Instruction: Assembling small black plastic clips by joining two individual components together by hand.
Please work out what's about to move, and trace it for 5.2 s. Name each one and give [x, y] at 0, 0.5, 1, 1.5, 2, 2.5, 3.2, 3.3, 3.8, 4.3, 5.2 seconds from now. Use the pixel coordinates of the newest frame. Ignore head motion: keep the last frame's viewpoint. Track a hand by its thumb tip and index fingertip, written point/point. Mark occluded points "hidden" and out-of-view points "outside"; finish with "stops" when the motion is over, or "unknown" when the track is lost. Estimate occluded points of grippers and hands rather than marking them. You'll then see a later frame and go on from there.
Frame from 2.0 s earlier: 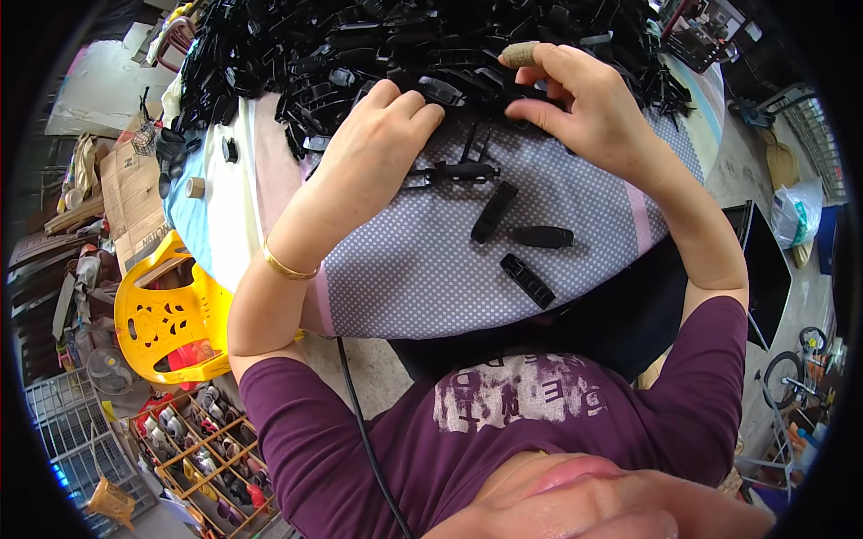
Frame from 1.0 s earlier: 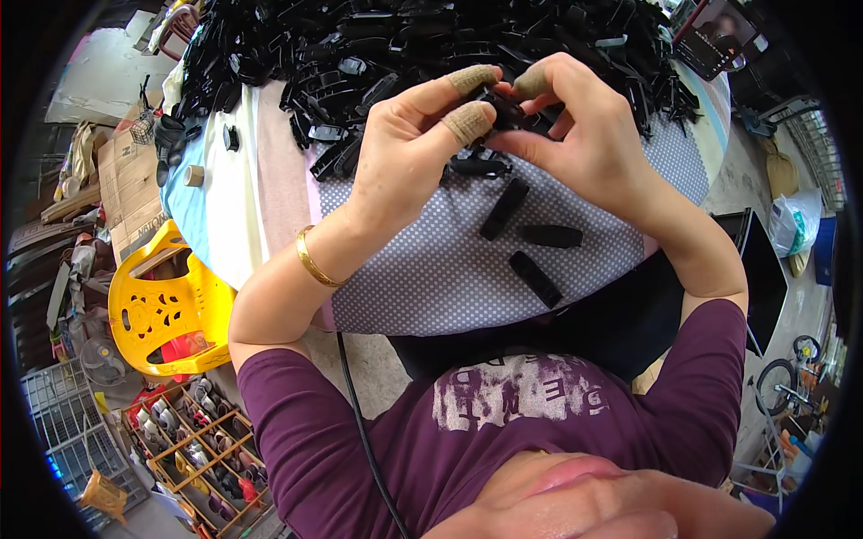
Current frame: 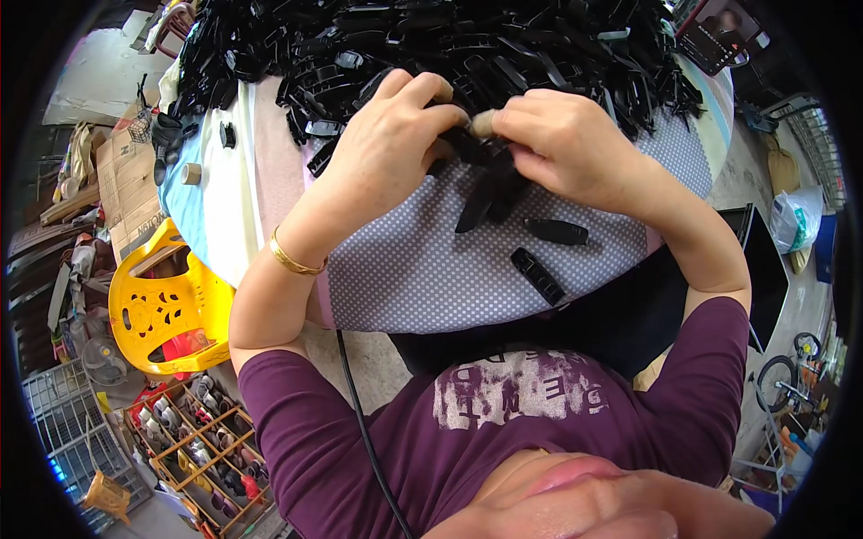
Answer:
black plastic clip: [467, 143] [486, 96] [490, 98] [492, 114] [481, 123] [490, 260] stops
black plastic clip: hidden hidden hidden hidden hidden hidden [513, 40] [509, 51] [507, 75] [514, 105] [518, 230]
left hand: [435, 138]/[453, 112] [474, 110]/[473, 71] [481, 124]/[488, 79] [473, 119]/[488, 74] [477, 138]/[465, 50] [494, 135]/[499, 108] [482, 62]/[466, 34] [491, 69]/[480, 36] [499, 78]/[495, 39] [502, 107]/[512, 68] [459, 127]/[447, 96]
right hand: [521, 138]/[484, 125] [512, 103]/[498, 75] [504, 99]/[504, 96] [498, 146]/[505, 114] [507, 158]/[496, 126] [546, 105]/[520, 51] [553, 63]/[546, 34] [538, 72]/[534, 45] [521, 106]/[535, 74] [525, 144]/[516, 116] [497, 83]/[496, 51]

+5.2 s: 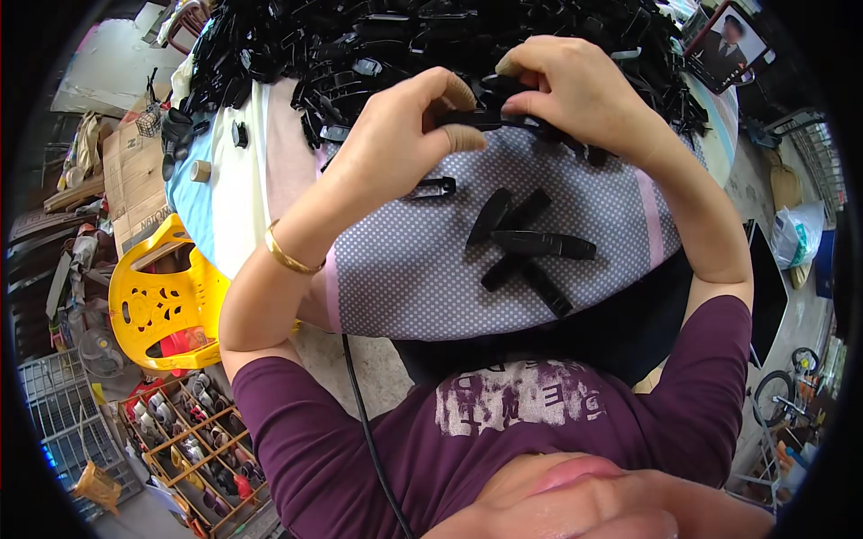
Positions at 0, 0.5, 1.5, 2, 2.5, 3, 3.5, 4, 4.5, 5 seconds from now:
black plastic clip: [469, 119] [487, 72] [476, 80] [482, 104] [511, 173] [531, 230] stops
black plastic clip: hidden hidden hidden hidden hidden [421, 89] [463, 87] [475, 90] [477, 100] [477, 99]
left hand: [473, 139]/[462, 109] [477, 93]/[472, 53] [470, 96]/[455, 37] [458, 99]/[465, 44] [527, 259]/[570, 223] [416, 97]/[411, 70] [466, 105]/[443, 43] [463, 104]/[443, 43] [467, 118]/[459, 43] [470, 109]/[461, 34]
right hand: [510, 98]/[511, 66] [510, 80]/[503, 49] [492, 83]/[487, 61] [482, 139]/[482, 106] [509, 137]/[515, 126] [512, 79]/[493, 37] [491, 108]/[477, 73] [492, 115]/[484, 84] [501, 125]/[494, 95] [478, 122]/[484, 77]

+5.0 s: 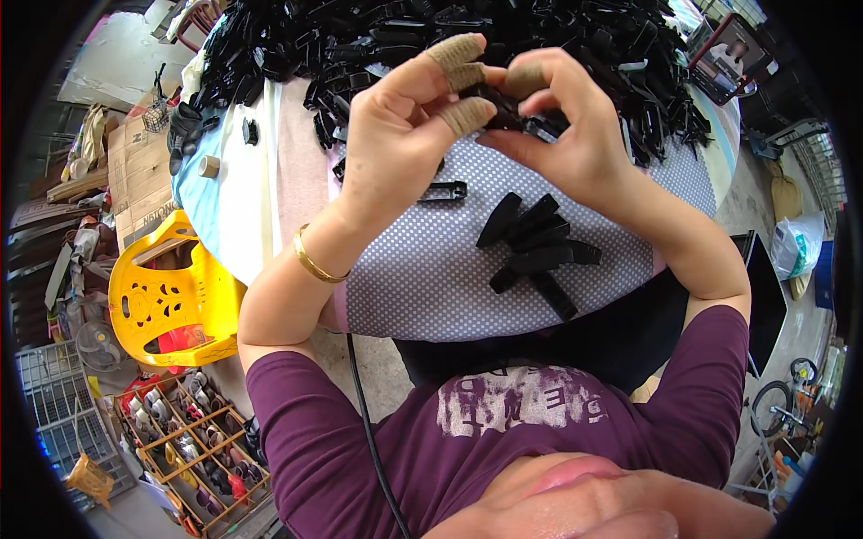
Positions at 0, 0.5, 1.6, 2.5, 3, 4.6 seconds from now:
black plastic clip: [494, 105] [502, 122] [446, 255] stops
black plastic clip: hidden hidden [444, 118] [442, 77] [447, 96] [445, 208]
left hand: [485, 115]/[479, 41] [490, 129]/[509, 101] [421, 146]/[410, 112] [413, 70]/[431, 43] [418, 85]/[435, 59] [450, 101]/[441, 52]
right hand: [491, 128]/[499, 84] [493, 152]/[501, 126] [507, 106]/[501, 92] [485, 86]/[461, 56] [478, 95]/[454, 80] [470, 97]/[453, 95]

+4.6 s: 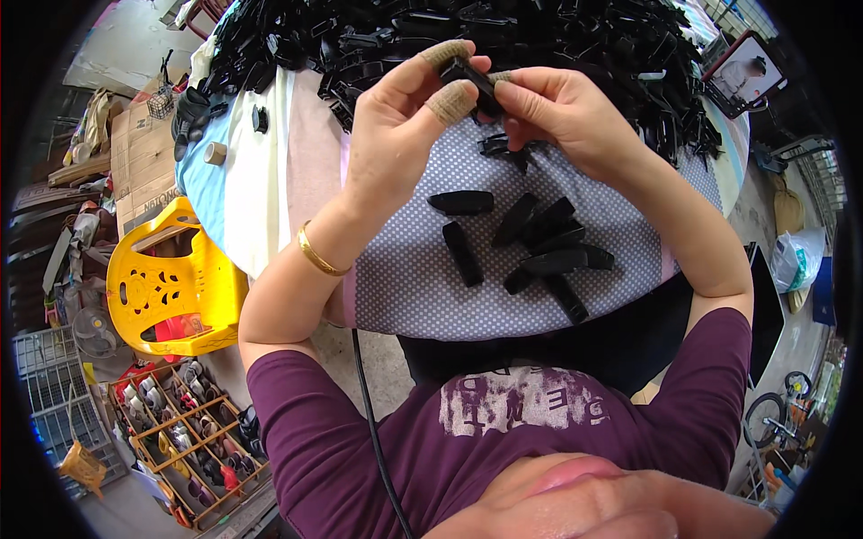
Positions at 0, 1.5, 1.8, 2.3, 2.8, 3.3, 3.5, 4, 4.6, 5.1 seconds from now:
black plastic clip: [472, 85] [487, 165] stops
black plastic clip: hidden hidden hidden [491, 61] [489, 78] [490, 98] [490, 104] [524, 153] [553, 200] [553, 200]
black plastic clip: hidden hidden hidden hidden hidden hidden hidden hidden [405, 137] [490, 80]
left hand: [474, 98]/[466, 48] [441, 85]/[460, 61] [423, 82]/[434, 68] [469, 75]/[475, 46] [481, 97]/[474, 48] [465, 93]/[471, 53] [465, 95]/[474, 54] [456, 169]/[468, 96] [391, 142]/[389, 117] [478, 89]/[466, 42]
right hand: [493, 95]/[474, 92] [527, 142]/[510, 132] [521, 67]/[508, 30] [510, 78]/[500, 37] [504, 98]/[496, 64] [481, 137]/[487, 110] [479, 144]/[490, 114] [484, 170]/[489, 155] [495, 123]/[465, 100] [511, 78]/[493, 71]

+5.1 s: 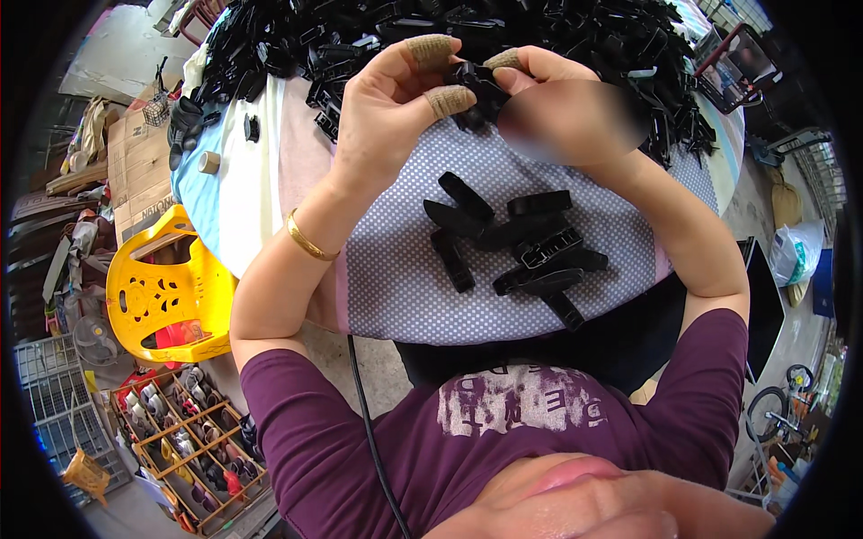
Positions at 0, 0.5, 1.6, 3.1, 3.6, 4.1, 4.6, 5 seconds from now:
black plastic clip: [476, 84] [468, 86] [502, 189] stops
black plastic clip: hidden hidden [465, 93] [496, 67] [493, 82] [439, 168] stops
black plastic clip: hidden hidden hidden hidden hidden [459, 106] [472, 59] [472, 57]
left hand: [465, 92]/[453, 45] [446, 87]/[442, 34] [459, 104]/[464, 70] [475, 76]/[469, 29] [476, 75]/[484, 32] [412, 121]/[410, 99] [446, 79]/[452, 31] [451, 69]/[442, 18]
right hand: [498, 80]/[480, 73] [482, 98]/[481, 72] [516, 87]/[526, 63] [495, 91]/[502, 60] [486, 121]/[485, 89] [468, 123]/[469, 98] [493, 87]/[493, 68] [490, 91]/[489, 67]

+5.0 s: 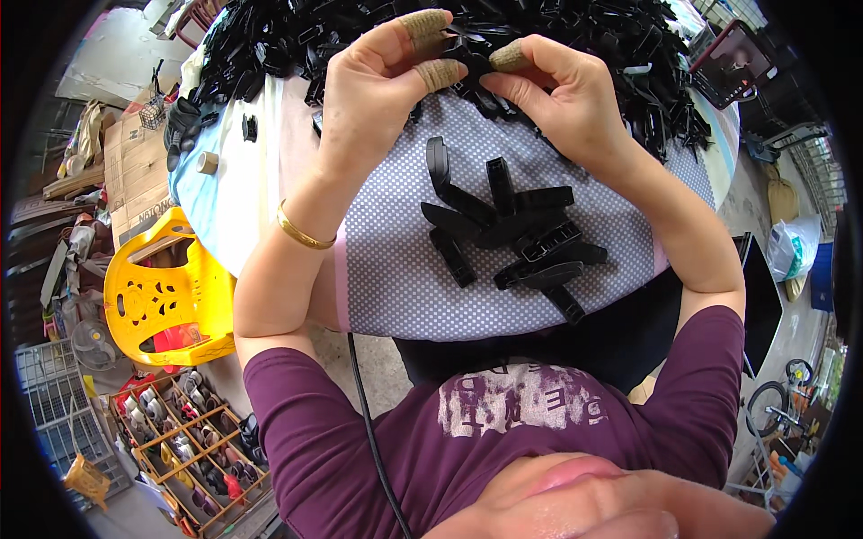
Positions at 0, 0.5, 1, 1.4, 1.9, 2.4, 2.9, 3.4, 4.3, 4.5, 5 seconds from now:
black plastic clip: [552, 275] [552, 275] [552, 275] [552, 275] [552, 275] [552, 275] [571, 294] hidden hidden hidden hidden
black plastic clip: [453, 256] [453, 256] [453, 256] [453, 256] [453, 256] [453, 256] [465, 274] [445, 274] stops
black plastic clip: [469, 57] [474, 74] [482, 69] [450, 58] [477, 122] [476, 72] [489, 152] [495, 210] stops
black plastic clip: hidden hidden hidden hidden hidden hidden hidden hidden [484, 52] [493, 62] [503, 51]
black plastic clip: [565, 303] [565, 303] [565, 303] [565, 303] [565, 303] [565, 303] [580, 319] [577, 308] stops
left hand: [449, 67]/[440, 18] [453, 64]/[456, 20] [461, 69]/[467, 13] [477, 75]/[477, 35] [536, 140]/[515, 101] [511, 82]/[508, 76] [517, 222]/[538, 184] [466, 104]/[490, 82] [461, 67]/[466, 47] [474, 67]/[480, 55] [444, 85]/[430, 69]
right hand: [488, 89]/[487, 65] [471, 116]/[473, 90] [469, 111]/[463, 85] [466, 128]/[448, 73] [456, 240]/[418, 57] [466, 152]/[446, 37] [550, 107]/[545, 90] [541, 38]/[525, 22] [508, 75]/[496, 43] [499, 85]/[493, 54] [507, 74]/[505, 45]

